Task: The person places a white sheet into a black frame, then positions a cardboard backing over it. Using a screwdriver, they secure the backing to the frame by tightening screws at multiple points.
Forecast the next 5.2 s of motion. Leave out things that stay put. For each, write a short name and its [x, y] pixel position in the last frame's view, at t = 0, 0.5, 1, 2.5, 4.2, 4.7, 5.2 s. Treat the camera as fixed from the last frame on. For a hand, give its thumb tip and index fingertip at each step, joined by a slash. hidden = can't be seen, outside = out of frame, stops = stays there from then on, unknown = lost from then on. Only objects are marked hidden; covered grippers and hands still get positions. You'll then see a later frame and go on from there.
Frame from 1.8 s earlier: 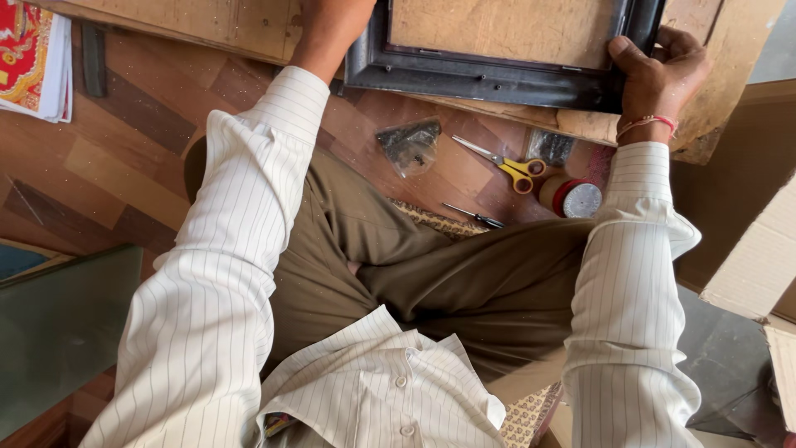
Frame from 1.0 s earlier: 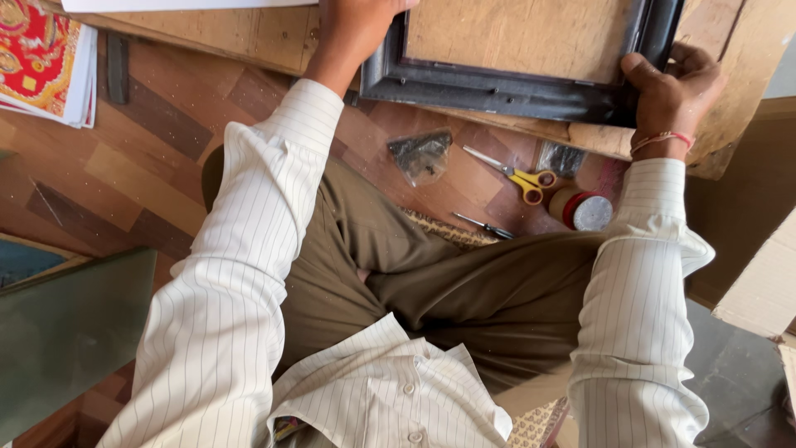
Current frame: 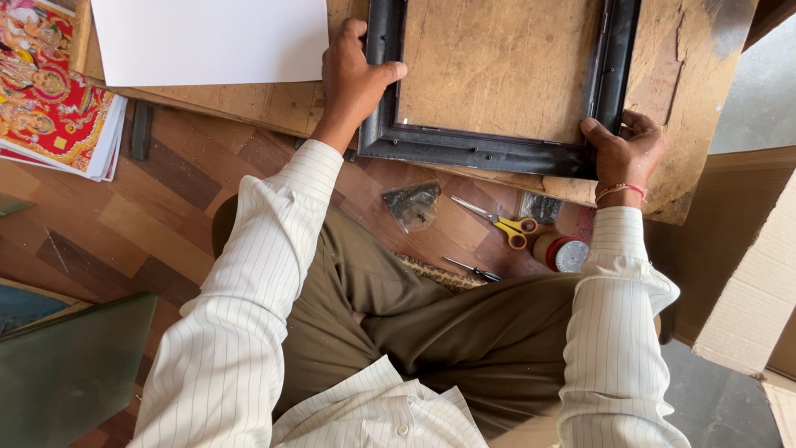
left hand: [401, 67]/[369, 29] [403, 69]/[371, 34] [398, 61]/[373, 37] [401, 58]/[377, 38] [399, 69]/[377, 65] [377, 14]/outside outside
right hand: [586, 122]/[615, 111] [589, 120]/[617, 108] [592, 123]/[622, 109] [589, 122]/[622, 108] [591, 121]/[620, 107] [623, 97]/[643, 89] [633, 88]/[647, 81]

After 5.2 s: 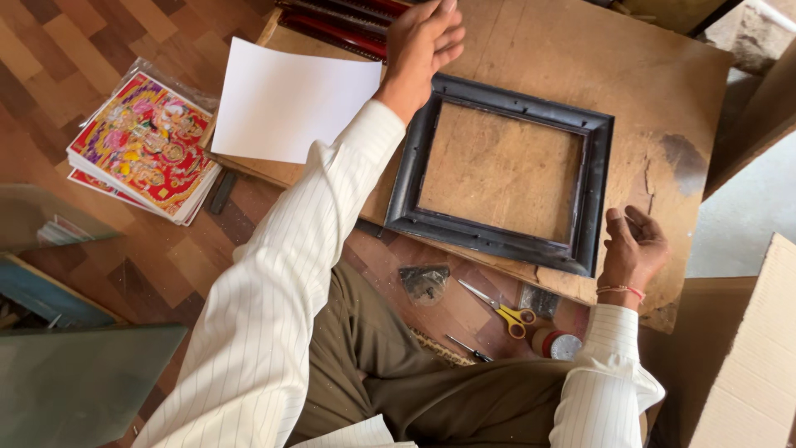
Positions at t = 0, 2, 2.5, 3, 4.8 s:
white paper sheet: [296, 103] hidden [482, 186] [491, 209] [491, 213]
left hand: [452, 4]/[453, 1] [159, 71]/[160, 82] [363, 115]/[358, 122] [414, 173]/[408, 164] [417, 179]/[405, 172]
right hand: [614, 210]/[627, 207] [600, 207]/[611, 202] [606, 211]/[612, 208] [571, 227]/[599, 216] unknown

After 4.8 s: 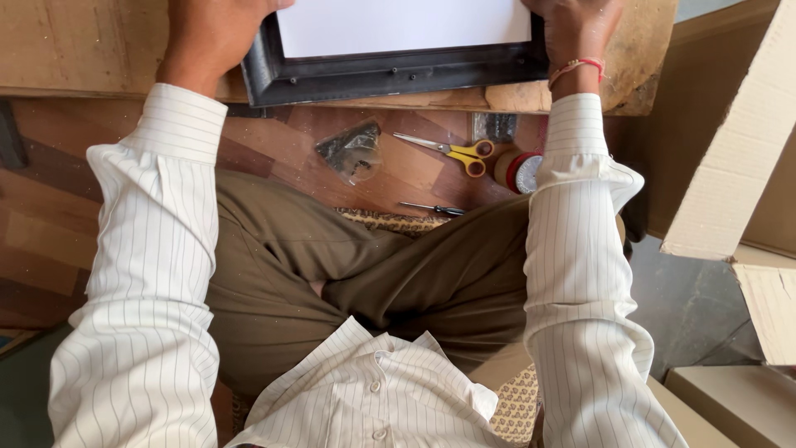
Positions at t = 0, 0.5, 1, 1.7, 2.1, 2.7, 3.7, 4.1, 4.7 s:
white paper sheet: [404, 22] [405, 21] [410, 11] [414, 6] [410, 7] [403, 4] [406, 5] stops

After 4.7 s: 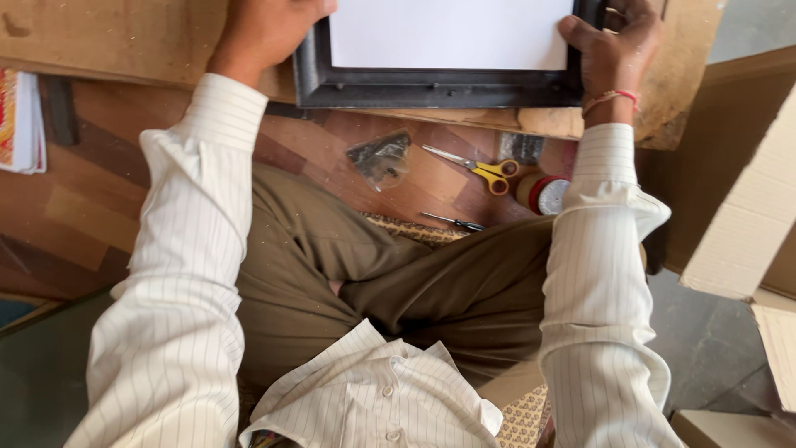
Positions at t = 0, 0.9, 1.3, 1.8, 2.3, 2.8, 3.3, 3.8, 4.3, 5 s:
white paper sheet: [449, 31] [448, 32] [450, 28] outside outside outside outside outside hidden hidden
left hand: [328, 2]/outside [321, 3]/outside outside outside outside outside outside outside outside outside
right hand: [566, 20]/outside [562, 16]/[597, 5] [563, 15]/[597, 0] outside outside outside outside [764, 7]/outside [677, 27]/outside [659, 25]/outside

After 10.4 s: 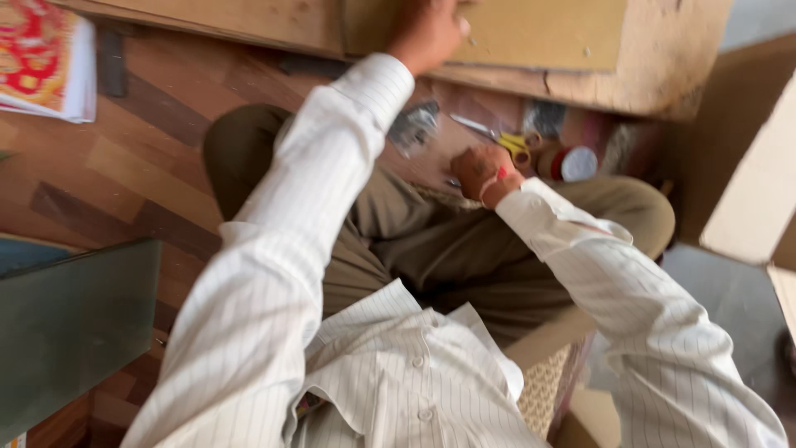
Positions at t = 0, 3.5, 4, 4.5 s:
right hand: [464, 178]/[464, 171] outside stops

